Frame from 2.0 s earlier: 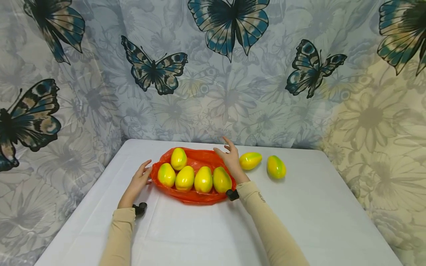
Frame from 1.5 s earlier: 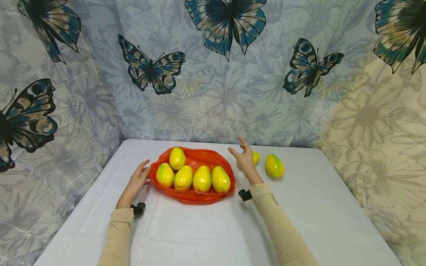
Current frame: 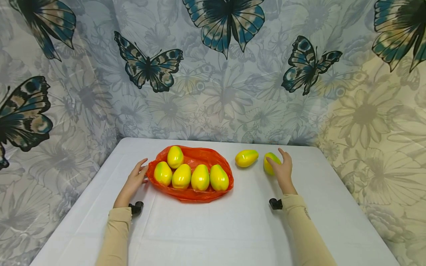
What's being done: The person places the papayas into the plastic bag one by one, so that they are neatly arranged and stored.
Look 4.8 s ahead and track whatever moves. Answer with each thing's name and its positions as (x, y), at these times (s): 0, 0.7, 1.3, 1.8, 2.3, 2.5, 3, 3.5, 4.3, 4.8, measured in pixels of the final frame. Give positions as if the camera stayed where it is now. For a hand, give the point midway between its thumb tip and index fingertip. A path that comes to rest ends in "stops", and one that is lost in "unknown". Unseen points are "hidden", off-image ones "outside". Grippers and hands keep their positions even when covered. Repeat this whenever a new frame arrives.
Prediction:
yellow papaya with green stripe: (272, 163) (272, 164) (271, 163) (272, 162) (270, 159) (268, 157) (259, 152) (253, 148) (234, 146) (223, 147)
right hand: (281, 153) (280, 158) (280, 158) (280, 157) (278, 153) (276, 152) (267, 147) (260, 144) (240, 142) (228, 142)

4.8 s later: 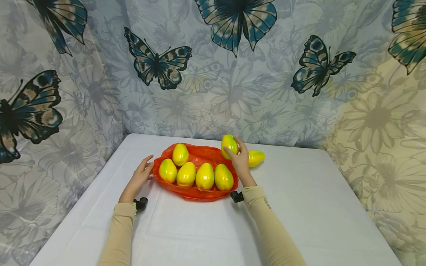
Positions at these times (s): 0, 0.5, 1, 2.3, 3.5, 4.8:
yellow papaya with green stripe: (230, 146) (220, 148) (212, 149) (198, 153) (197, 155) (197, 156)
right hand: (235, 142) (224, 143) (215, 144) (201, 146) stops

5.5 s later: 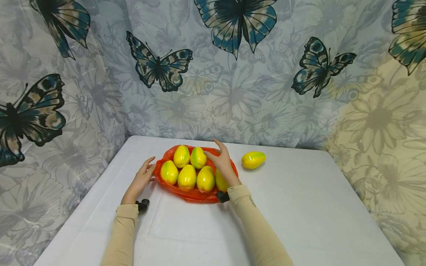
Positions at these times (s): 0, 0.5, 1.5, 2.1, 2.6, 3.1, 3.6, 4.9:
yellow papaya: (254, 160) (254, 160) (254, 160) (254, 161) (255, 161) (254, 160) (248, 155) (221, 151)
right hand: (215, 145) (229, 142) (257, 149) (259, 155) (262, 157) (262, 156) (257, 150) (226, 145)

